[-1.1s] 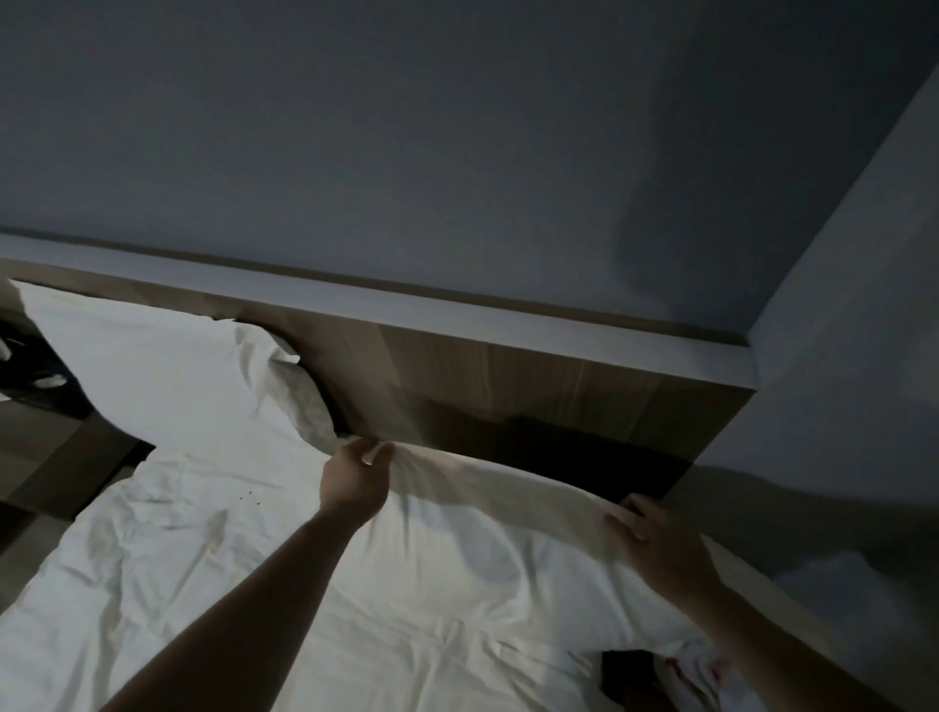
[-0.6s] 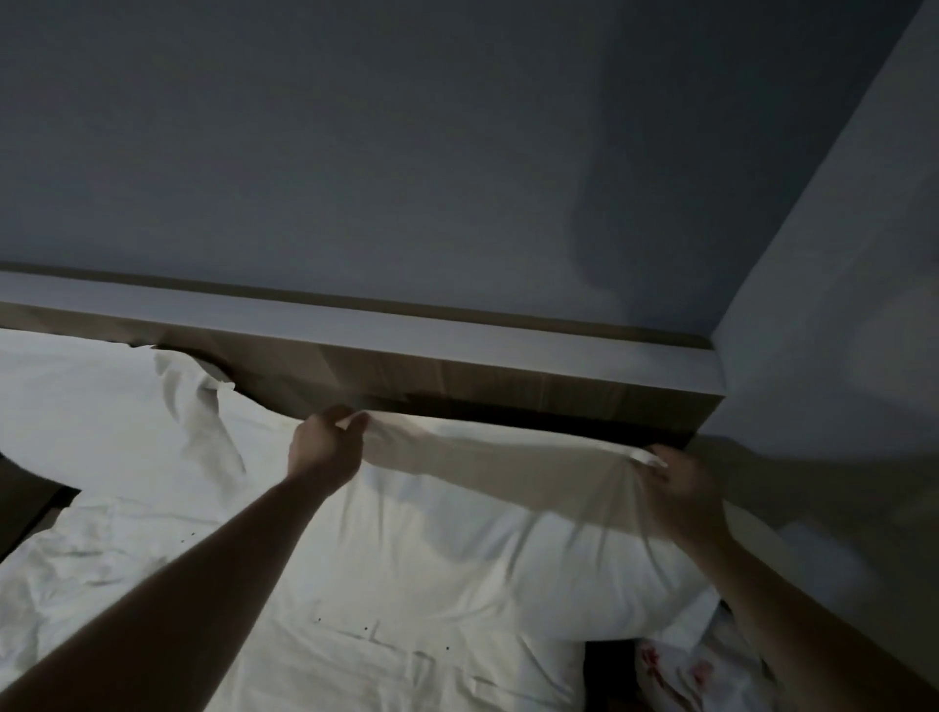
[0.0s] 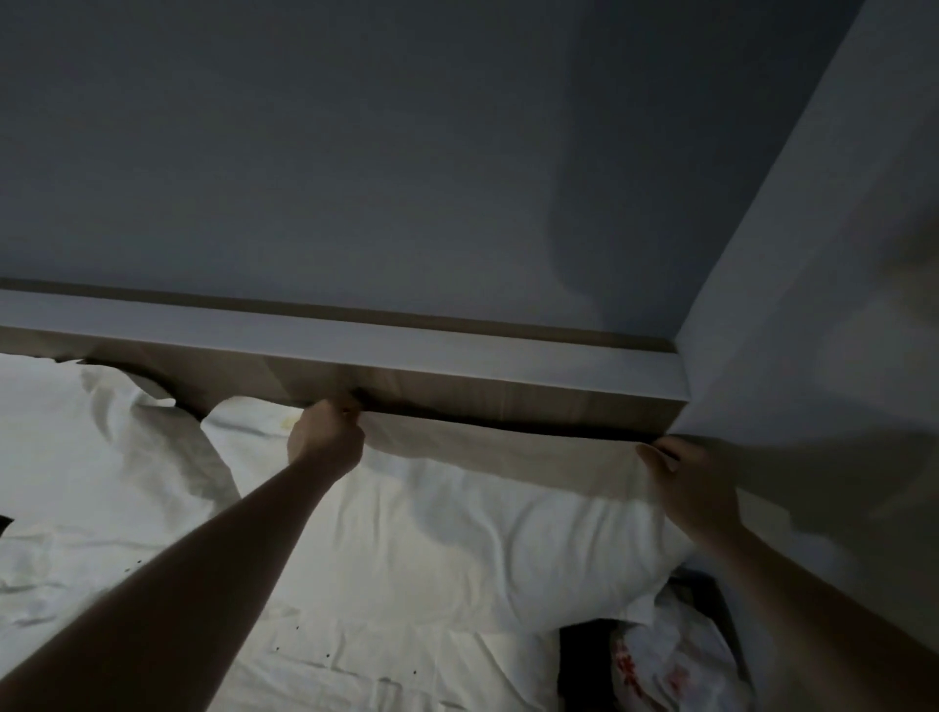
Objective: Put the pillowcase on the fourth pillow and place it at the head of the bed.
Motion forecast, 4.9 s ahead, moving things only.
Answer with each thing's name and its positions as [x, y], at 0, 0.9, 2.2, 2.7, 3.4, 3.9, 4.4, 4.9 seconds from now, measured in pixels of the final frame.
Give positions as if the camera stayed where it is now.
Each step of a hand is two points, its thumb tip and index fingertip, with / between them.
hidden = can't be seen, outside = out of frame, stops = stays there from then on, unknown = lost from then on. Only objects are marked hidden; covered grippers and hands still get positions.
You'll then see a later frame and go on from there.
white pillow with gold lettering: [462, 521] [448, 527] [400, 491] [454, 520] [442, 515] [447, 519] [445, 519] [477, 525]
left hand: [345, 417]/[355, 405] [251, 434]/[226, 432] [214, 385]/[191, 379] [353, 463]/[345, 424] [529, 509]/[537, 484] [555, 495]/[555, 464] [553, 471]/[548, 431] [406, 496]/[408, 449]
right hand: [644, 452]/[648, 470] [372, 449]/[384, 413] [372, 411]/[371, 416] [494, 502]/[488, 469] [635, 534]/[646, 503] [767, 538]/[760, 543] [754, 453]/[752, 467] [599, 512]/[624, 480]

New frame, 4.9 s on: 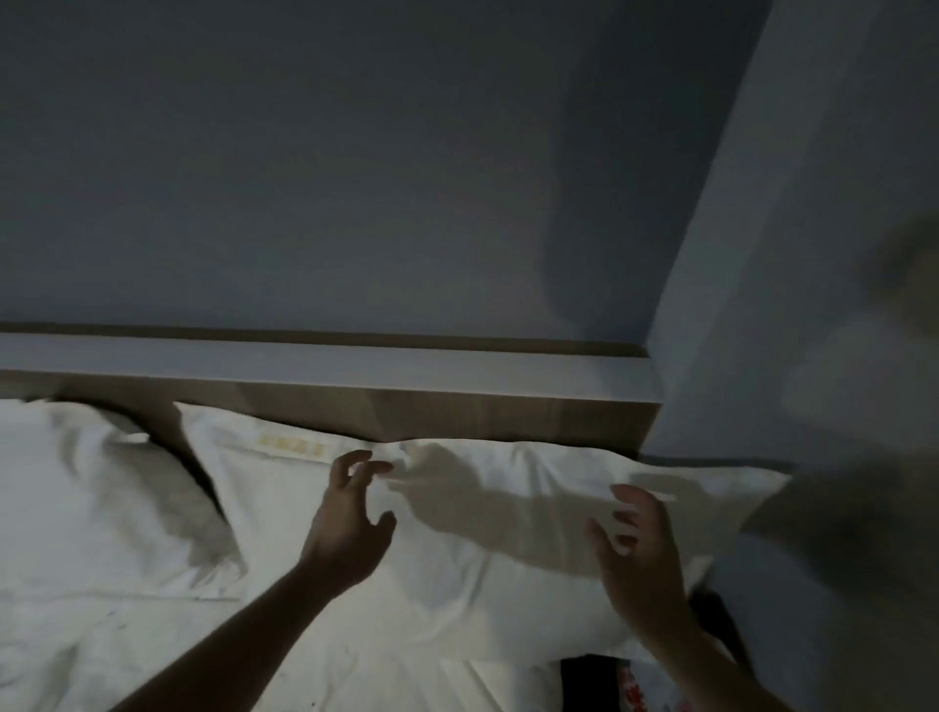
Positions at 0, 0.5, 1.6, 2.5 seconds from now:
white pillow with gold lettering: [462, 546] [411, 528] [415, 521] [459, 546]
left hand: [388, 519]/[389, 470] [173, 479]/[146, 459] [174, 413]/[183, 422] [255, 434]/[199, 412]
right hand: [587, 524]/[610, 489] [368, 473]/[371, 437] [411, 464]/[425, 445] [435, 468]/[428, 449]

